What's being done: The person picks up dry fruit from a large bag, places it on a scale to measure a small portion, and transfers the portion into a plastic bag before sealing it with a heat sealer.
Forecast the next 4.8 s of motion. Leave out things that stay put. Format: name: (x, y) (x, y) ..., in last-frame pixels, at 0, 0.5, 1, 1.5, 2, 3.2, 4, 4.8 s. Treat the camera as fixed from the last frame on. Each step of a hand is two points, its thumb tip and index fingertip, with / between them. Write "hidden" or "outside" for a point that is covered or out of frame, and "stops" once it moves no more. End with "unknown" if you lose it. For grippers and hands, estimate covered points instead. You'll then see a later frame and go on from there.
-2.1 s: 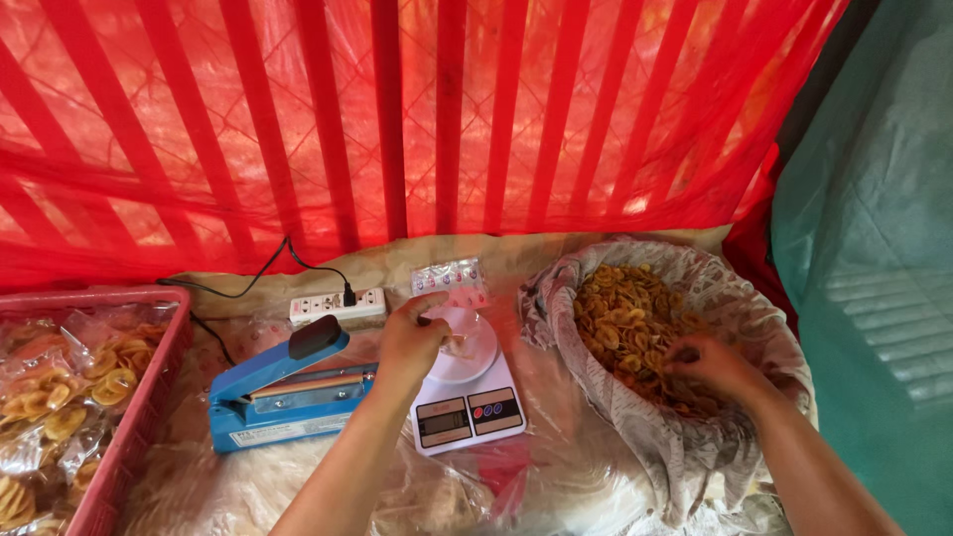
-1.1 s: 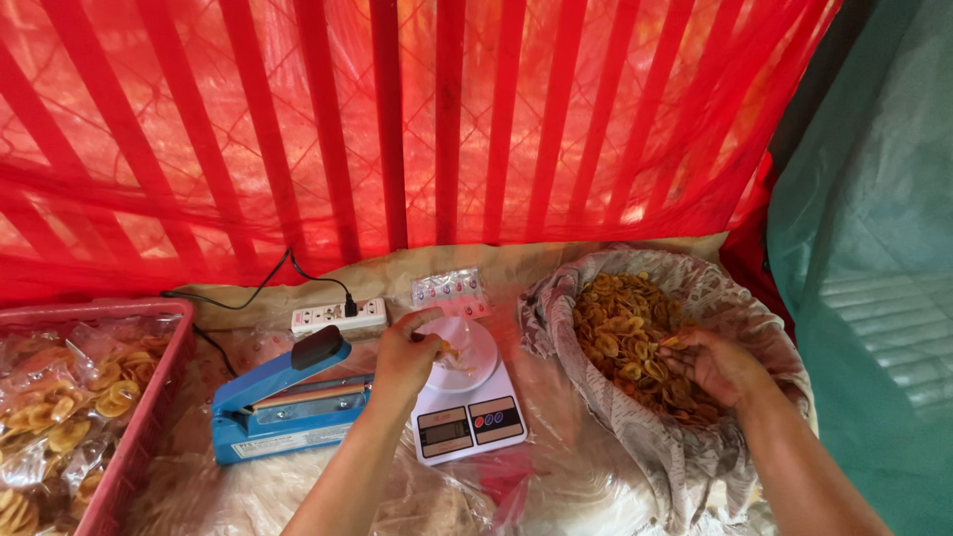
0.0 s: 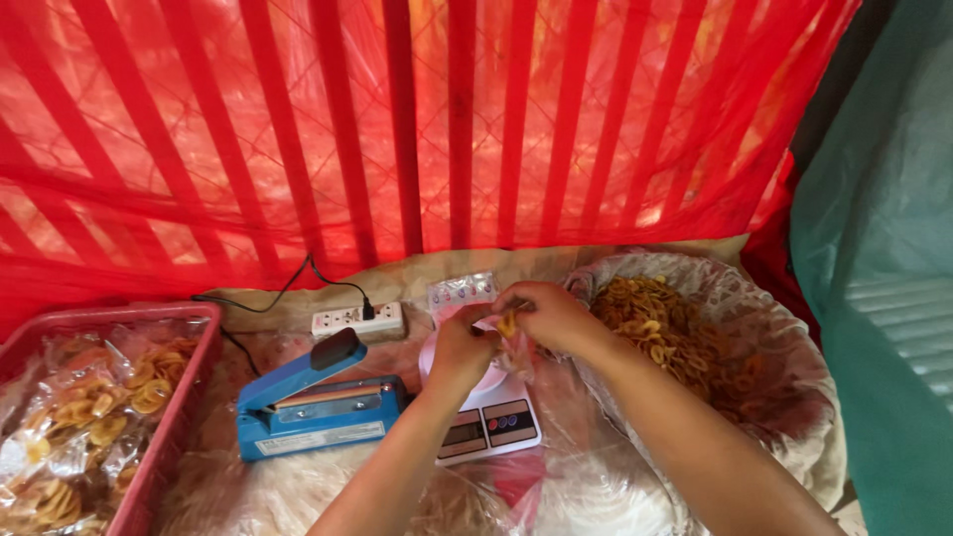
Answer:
small clear plastic bag: (508, 345) (500, 333) (486, 330) (479, 340) (487, 346) (487, 340) (469, 351) (489, 345)
handful of dried banana chips: hidden hidden hidden (685, 350) (615, 321) hidden hidden hidden
handful of dried banana chips: hidden hidden hidden hidden hidden hidden (686, 357) (488, 319)
left hand: (495, 338)/(496, 309) (482, 328)/(485, 299) (468, 327)/(470, 297) (462, 331)/(464, 304) (476, 337)/(481, 308) (477, 332)/(477, 302) (460, 342)/(459, 314) (485, 333)/(489, 306)
right hand: (514, 314)/(496, 309) (517, 313)/(496, 294) (667, 368)/(695, 375) (688, 361)/(679, 346) (622, 317)/(612, 304) (656, 324)/(662, 327) (690, 362)/(684, 348) (489, 326)/(483, 305)

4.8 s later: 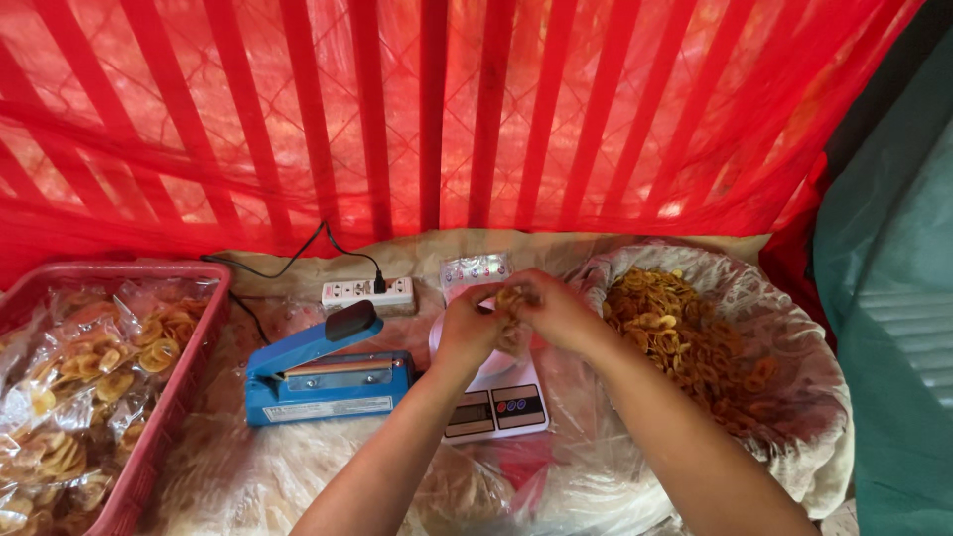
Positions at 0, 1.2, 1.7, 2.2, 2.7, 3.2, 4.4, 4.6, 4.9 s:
small clear plastic bag: (508, 328) (483, 299) (479, 329) (477, 334) (478, 331) (474, 325) (470, 330) stops
few dried banana chips: hidden hidden hidden hidden hidden hidden (476, 335) (487, 358) (633, 316)
left hand: (505, 315)/(510, 288) (462, 306)/(463, 284) (456, 378)/(471, 348) (446, 381)/(462, 360) (459, 394)/(473, 352) (455, 395)/(464, 343) (455, 397)/(465, 347) (457, 397)/(466, 349) (457, 397)/(472, 353)
right hand: (510, 308)/(504, 287) (522, 309)/(517, 302) (531, 363)/(517, 350) (665, 347)/(664, 323) (527, 379)/(515, 362) (488, 361)/(485, 354) (488, 359)/(484, 338) (499, 369)/(497, 355) (630, 332)/(636, 308)

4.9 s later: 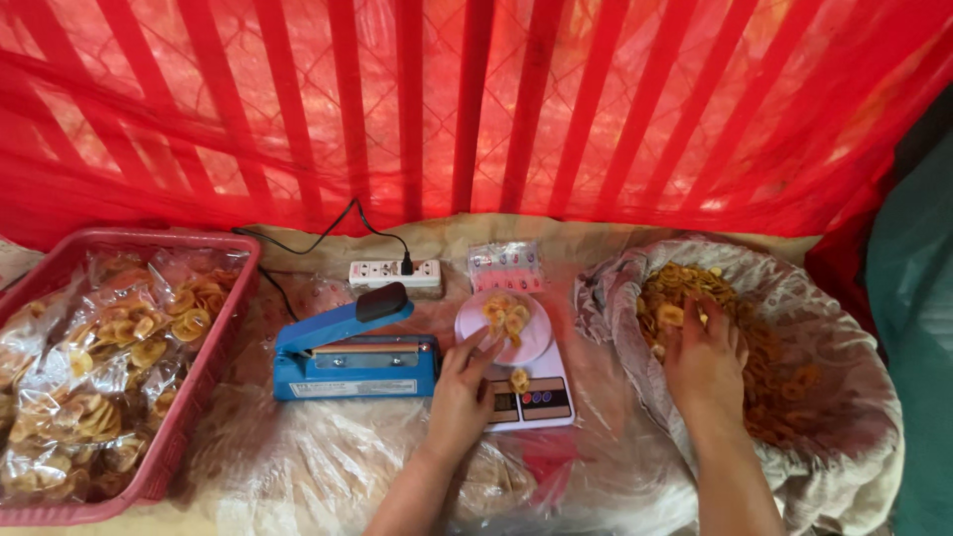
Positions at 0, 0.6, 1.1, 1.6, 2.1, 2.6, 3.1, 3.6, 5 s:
single dried banana chip: (520, 381) (517, 380) (704, 323) hidden hidden hidden hidden hidden hidden
left hand: (483, 385)/(501, 341) (476, 377)/(494, 347) (470, 373)/(488, 346) (475, 376)/(490, 353) (469, 370)/(482, 349) (471, 375)/(484, 351) (479, 378)/(493, 346) (475, 374)/(486, 343) (494, 344)/(498, 314)
right hand: (668, 330)/(676, 306) (517, 391)/(526, 375) (692, 330)/(706, 315) (513, 351)/(522, 339) (572, 346)/(576, 332) (602, 341)/(602, 328) (511, 347)/(509, 333) (542, 347)/(543, 338) (548, 349)/(537, 327)

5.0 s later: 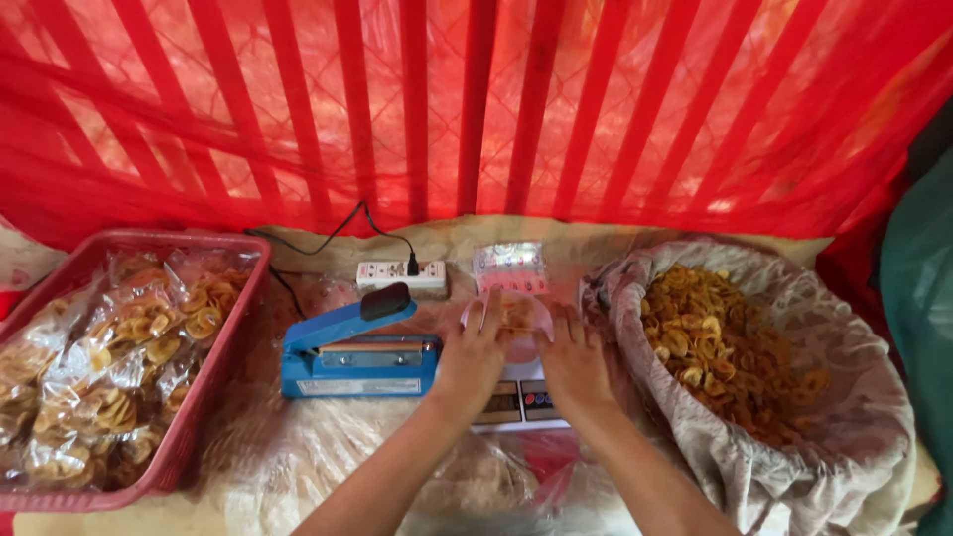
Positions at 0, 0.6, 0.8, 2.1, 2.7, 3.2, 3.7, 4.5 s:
small clear plastic bag: (515, 323) (549, 327) (557, 338) (540, 360) (545, 369) (541, 371) (546, 380) (506, 390)
left hand: (496, 346)/(500, 317) (525, 338)/(510, 328) (527, 318)/(515, 312) (508, 332)/(537, 338) (508, 335)/(528, 339) (505, 338)/(527, 337) (518, 378)/(530, 367) (474, 354)/(488, 356)
right hand: (550, 352)/(540, 331) (580, 345)/(582, 331) (589, 323)/(584, 307) (575, 332)/(573, 329) (588, 338)/(586, 338) (581, 340)/(570, 335) (566, 344)/(556, 338) (544, 362)/(537, 351)

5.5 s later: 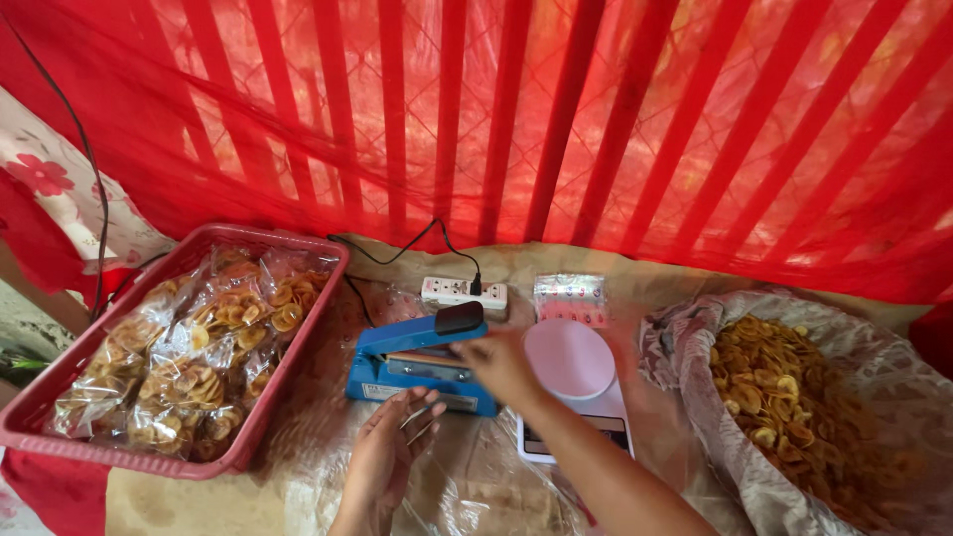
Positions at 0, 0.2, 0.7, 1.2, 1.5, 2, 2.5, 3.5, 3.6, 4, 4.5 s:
left hand: (400, 397)/(420, 393) (404, 389)/(424, 382) (426, 373)/(435, 378) (422, 373)/(433, 375) (424, 373)/(437, 376) (425, 373)/(437, 376) (427, 375)/(439, 380) (416, 370)/(435, 380) (418, 370)/(436, 380) (412, 373)/(433, 383) (425, 374)/(436, 384)
right hand: (459, 354)/(452, 346) (451, 376)/(433, 355) (466, 386)/(447, 374) (509, 324)/(503, 292) (470, 344)/(459, 315) (481, 363)/(470, 338) (481, 356)/(469, 333) (486, 361)/(478, 343) stops

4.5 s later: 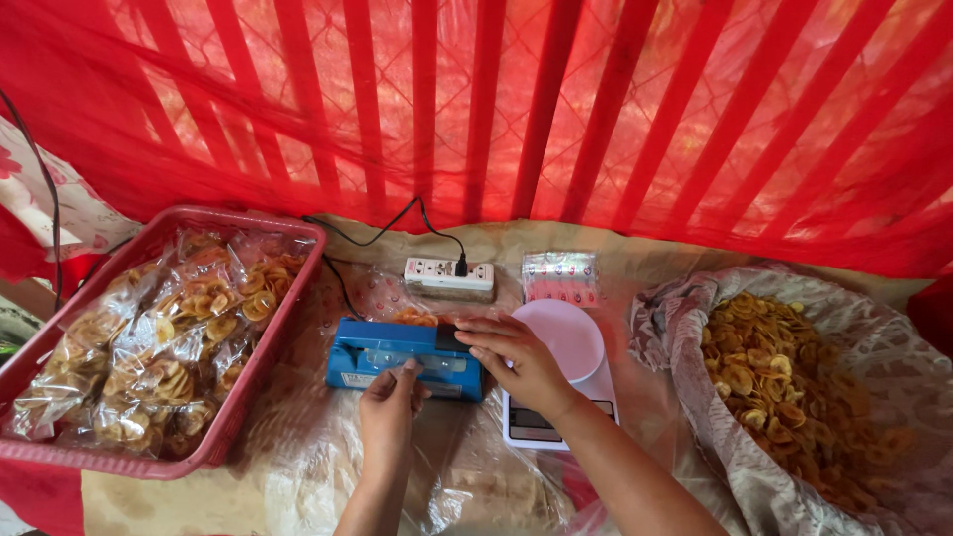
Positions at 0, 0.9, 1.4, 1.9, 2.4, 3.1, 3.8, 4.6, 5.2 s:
left hand: (410, 365)/(421, 375) (416, 353)/(421, 368) (416, 356)/(426, 373) (413, 359)/(424, 371) (415, 359)/(426, 373) (406, 354)/(423, 366) (424, 359)/(430, 376) (423, 358)/(431, 371) (429, 349)/(444, 353)
right hand: (473, 354)/(458, 335) (461, 337)/(451, 315) (443, 336)/(431, 312) (454, 352)/(443, 326) (458, 355)/(445, 330) (459, 355)/(448, 336) (462, 355)/(449, 336) (462, 353)/(449, 335) (445, 336)/(437, 300)

